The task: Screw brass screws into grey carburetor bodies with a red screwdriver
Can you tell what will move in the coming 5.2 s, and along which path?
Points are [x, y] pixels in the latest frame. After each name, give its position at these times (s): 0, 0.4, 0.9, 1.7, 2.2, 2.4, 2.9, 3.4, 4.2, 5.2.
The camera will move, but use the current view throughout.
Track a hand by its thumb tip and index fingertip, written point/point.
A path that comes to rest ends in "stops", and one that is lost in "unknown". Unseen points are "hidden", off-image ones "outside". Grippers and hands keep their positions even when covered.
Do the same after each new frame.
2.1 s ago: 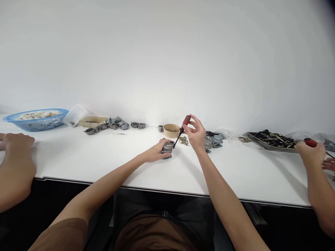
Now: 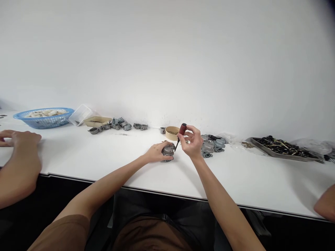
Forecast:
right hand: [179, 135]/[186, 126] [177, 135]/[185, 124] [179, 131]/[184, 122] [182, 132]/[187, 124] [182, 132]/[187, 124] [184, 131]/[187, 124] [184, 131]/[188, 124] [188, 129]/[189, 125] [185, 132]/[188, 125] [183, 131]/[186, 123]

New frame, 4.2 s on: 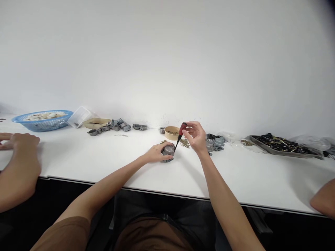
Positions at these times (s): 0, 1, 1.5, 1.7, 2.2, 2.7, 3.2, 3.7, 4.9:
left hand: [172, 157]/[173, 145] [172, 158]/[174, 146] [172, 157]/[173, 145] [171, 157]/[172, 145] [171, 157]/[173, 146] [171, 155]/[170, 144] [165, 154]/[166, 144] [171, 153]/[169, 144] [172, 155]/[168, 146]
right hand: [183, 131]/[186, 124] [181, 130]/[185, 122] [181, 131]/[183, 121] [180, 133]/[182, 120] [177, 133]/[180, 122] [178, 133]/[183, 122] [182, 130]/[189, 119] [175, 135]/[179, 124] [178, 132]/[182, 119]

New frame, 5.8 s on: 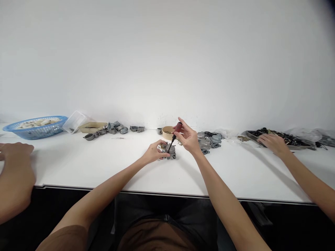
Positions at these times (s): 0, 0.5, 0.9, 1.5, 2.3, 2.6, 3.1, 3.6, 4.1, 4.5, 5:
right hand: [176, 133]/[178, 118] [174, 134]/[175, 122] [173, 134]/[176, 122] [176, 132]/[177, 122] [175, 133]/[176, 123] [175, 134]/[175, 123] stops

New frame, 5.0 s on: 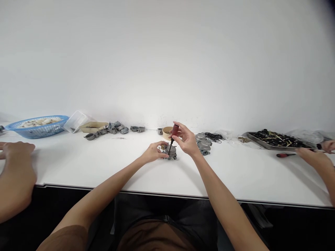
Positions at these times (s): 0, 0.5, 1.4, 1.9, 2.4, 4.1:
red-handled screwdriver: [173, 138] [172, 139] [172, 140] [182, 130] hidden [173, 152]
grey carburetor body: [171, 151] [171, 151] [171, 151] [170, 150] [170, 151] [225, 138]
left hand: [169, 156]/[168, 146] [168, 156]/[168, 145] [168, 156]/[167, 145] [168, 154]/[167, 145] [167, 155]/[167, 145] [162, 151]/[162, 141]
right hand: [173, 136]/[173, 122] [171, 138]/[172, 124] [172, 138]/[173, 126] [184, 128]/[188, 125] unknown

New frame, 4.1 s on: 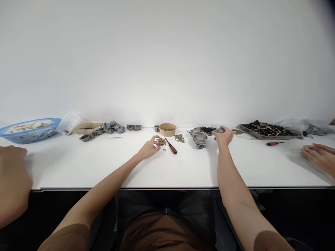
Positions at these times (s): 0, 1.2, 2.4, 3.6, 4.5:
grey carburetor body: [220, 131] [210, 133] stops
grey carburetor body: [86, 137] [86, 137] [89, 136] [153, 138] [153, 140]
small brass screw: [164, 149] [164, 149] [164, 149] [162, 152] [163, 158]
left hand: [160, 147]/[160, 138] [159, 149]/[161, 142] [92, 141]/[89, 136] [153, 132]/[153, 132] [154, 134]/[153, 133]
right hand: [213, 132]/[220, 127] [208, 130]/[209, 129] [164, 137]/[162, 138] [165, 150]/[163, 151] [165, 150]/[163, 151]

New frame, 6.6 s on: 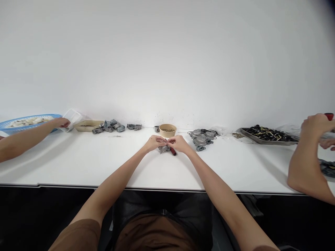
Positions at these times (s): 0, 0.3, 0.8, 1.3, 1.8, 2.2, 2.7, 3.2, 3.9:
right hand: [167, 146]/[167, 145] [165, 143]/[164, 140] [284, 125]/[283, 128] [280, 120]/[277, 122] [299, 117]/[321, 126] [223, 140]/[228, 142] [165, 142]/[165, 143] stops

